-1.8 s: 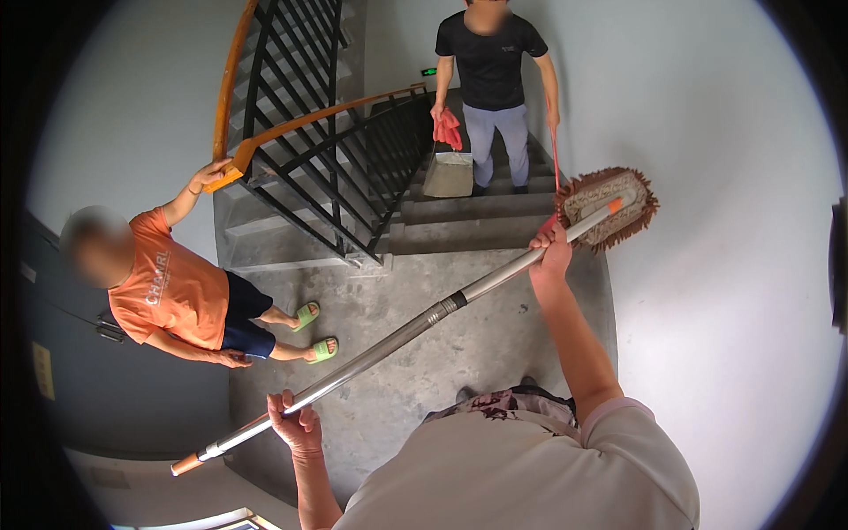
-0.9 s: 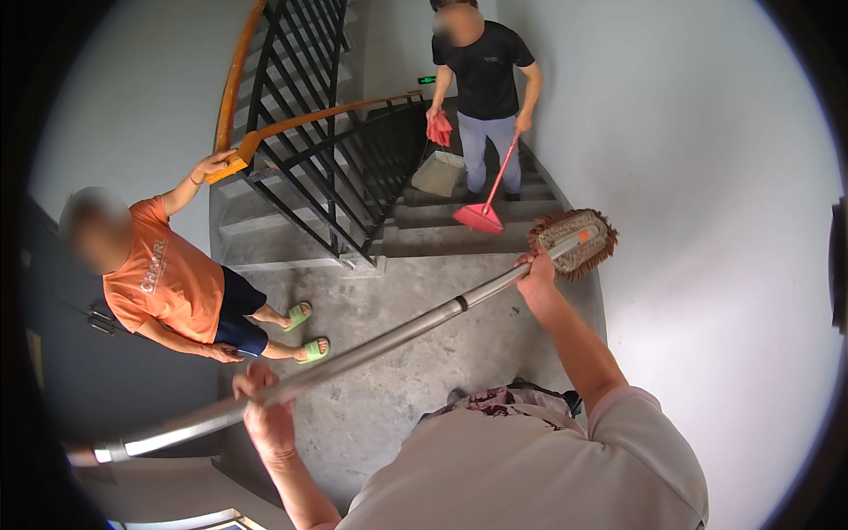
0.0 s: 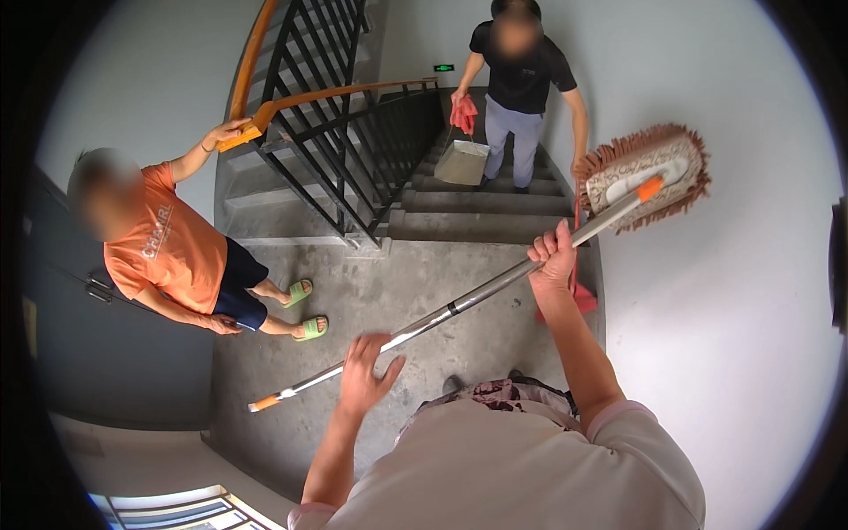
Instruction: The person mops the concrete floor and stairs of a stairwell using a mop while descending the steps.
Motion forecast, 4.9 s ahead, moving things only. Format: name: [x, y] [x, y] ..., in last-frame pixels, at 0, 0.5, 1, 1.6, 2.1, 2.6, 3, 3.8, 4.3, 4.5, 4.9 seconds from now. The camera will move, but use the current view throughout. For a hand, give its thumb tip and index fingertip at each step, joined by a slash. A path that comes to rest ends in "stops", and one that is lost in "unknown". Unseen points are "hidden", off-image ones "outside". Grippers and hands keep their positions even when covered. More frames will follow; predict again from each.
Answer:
flat mop with metal pole and orange grip: [497, 284] [557, 272] [514, 294] [489, 280] [495, 273] [502, 253] [505, 260] [521, 262] [536, 251] [534, 246] [544, 250]
left hand: [402, 368]/[393, 352] [469, 364]/[461, 371] [459, 369]/[452, 380] [451, 349]/[431, 358] [443, 353]/[431, 360] [453, 340]/[436, 345] [462, 311]/[451, 315] [456, 333]/[447, 331] [488, 354]/[467, 360] [485, 331]/[472, 341] [497, 349]/[480, 352]
right hand: [561, 220]/[558, 248] [567, 219]/[567, 241] [546, 221]/[547, 248] [523, 199]/[527, 225] [533, 198]/[536, 219] [554, 172]/[545, 186] [530, 193]/[531, 219] [523, 230]/[526, 248] [525, 243]/[523, 266] [514, 236]/[517, 257] [518, 253]/[520, 278]

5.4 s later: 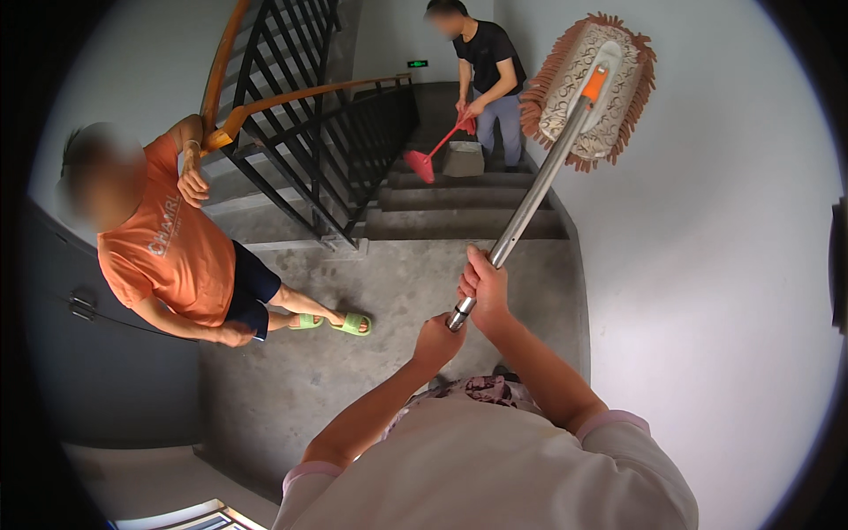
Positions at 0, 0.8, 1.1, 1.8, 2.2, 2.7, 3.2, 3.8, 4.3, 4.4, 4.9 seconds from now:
flat mop with metal pole and orange grip: [506, 244] [488, 298] [445, 351] [391, 426] [384, 382] [450, 483] [338, 513] [336, 476] [490, 401] [510, 411] [498, 423]
left hand: [466, 323]/[452, 335] [430, 387]/[419, 382] [411, 417]/[401, 416] [413, 409]/[409, 407] [449, 391]/[446, 379] [469, 440]/[454, 429] [353, 480]/[351, 484] [342, 462]/[341, 457] [525, 373]/[522, 369] [535, 389]/[529, 385] [503, 421]/[503, 409]
right hand: [472, 250]/[479, 268] [483, 273]/[484, 286] [469, 348]/[472, 331] [413, 454]/[391, 432] [358, 432]/[352, 415] outside outside [404, 498]/[384, 491] [697, 529]/[708, 506] [743, 494]/[752, 470] [694, 376]/[684, 356]

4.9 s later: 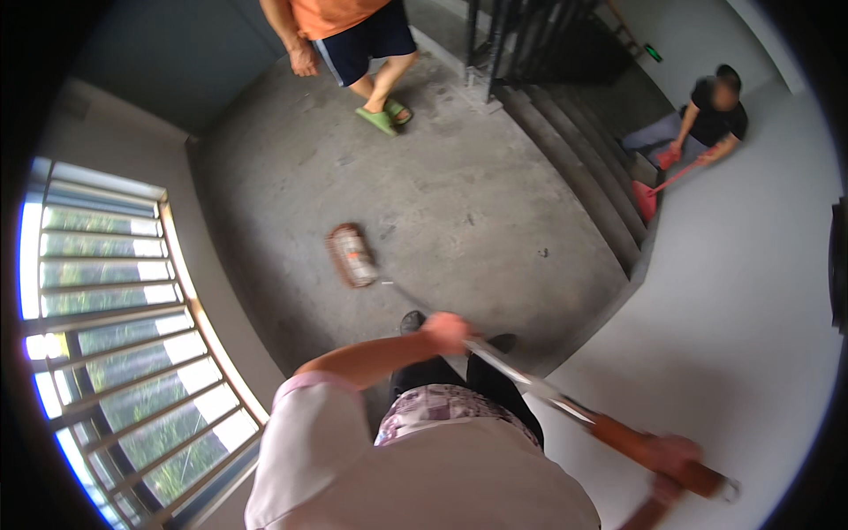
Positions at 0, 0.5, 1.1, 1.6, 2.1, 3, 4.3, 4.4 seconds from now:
flat mop with metal pole and orange grip: [484, 351] [544, 345] [342, 350] [624, 382] [669, 301] [702, 189] [677, 163] [684, 168]
left hand: [471, 348]/[481, 338] [542, 348]/[546, 340] [326, 344]/[323, 340] [612, 377]/[621, 372] [641, 302]/[639, 298] [663, 186]/[663, 182] [643, 188]/[640, 187] [650, 196]/[648, 195]
right hand: [660, 488]/[668, 465] [740, 492]/[759, 464] [427, 410]/[437, 398] unknown

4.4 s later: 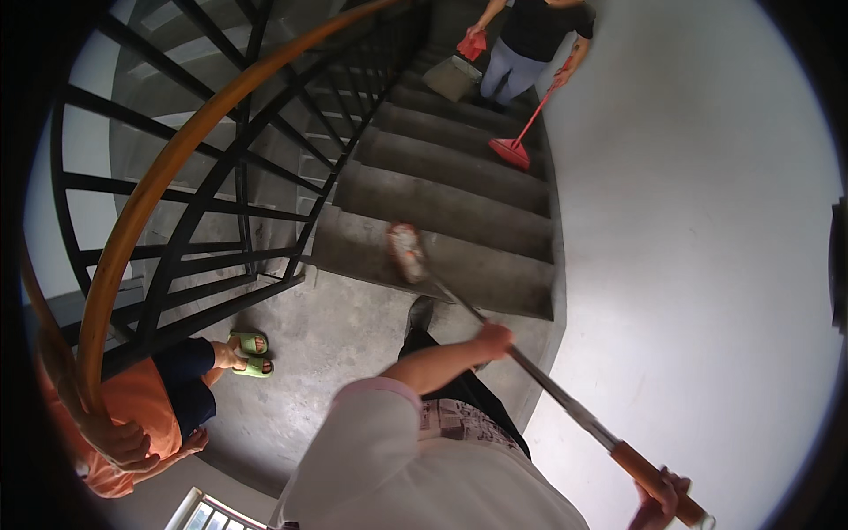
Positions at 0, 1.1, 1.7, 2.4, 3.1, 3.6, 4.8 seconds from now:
flat mop with metal pole and orange grip: [522, 362] [606, 401] [615, 389] [568, 471] outside [513, 507] outside
left hand: [504, 350]/[502, 347] [569, 375]/[567, 372] [574, 361]/[568, 355] [543, 467]/[545, 463] outside/[446, 527] [496, 482]/[496, 479] outside
right hand: [666, 483]/[673, 478] [662, 510]/[671, 514] [671, 499]/[674, 502] outside outside outside unknown

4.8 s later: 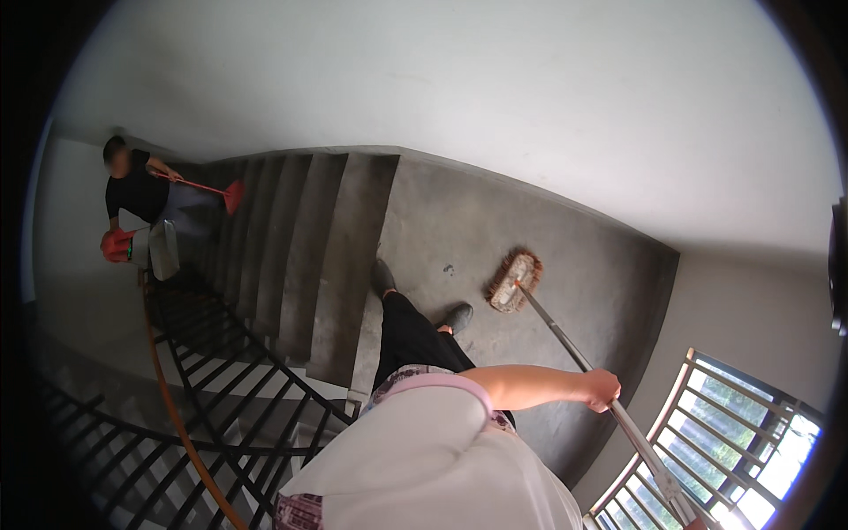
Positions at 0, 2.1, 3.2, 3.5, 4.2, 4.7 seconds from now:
flat mop with metal pole and orange grip: [603, 392] [603, 369] [341, 316] [341, 193] [323, 150] [222, 221]
left hand: [600, 401]/[598, 400] [594, 371]/[592, 368] [371, 305]/[365, 303] [391, 195]/[383, 205] [379, 166]/[379, 163] [272, 219]/[269, 224]

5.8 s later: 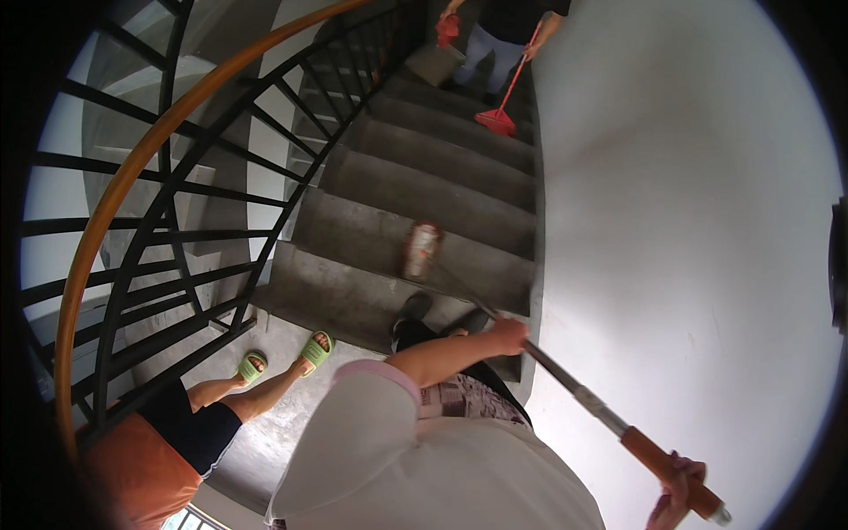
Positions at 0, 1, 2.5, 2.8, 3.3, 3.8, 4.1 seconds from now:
flat mop with metal pole and orange grip: [541, 358] [629, 363] [615, 382] [618, 365] [573, 251] [423, 142] [489, 167]
left hand: [519, 347]/[516, 342] [602, 341]/[592, 345] [578, 367]/[566, 365] [583, 345]/[574, 344] [539, 236]/[529, 237] [410, 163]/[408, 161] [483, 193]/[482, 190]
right hand: [672, 475]/[683, 470] [703, 469]/[716, 466] [704, 471]/[706, 478] [706, 466]/[713, 466] [716, 346]/[723, 338] [541, 137]/[548, 134] [632, 165]/[639, 165]

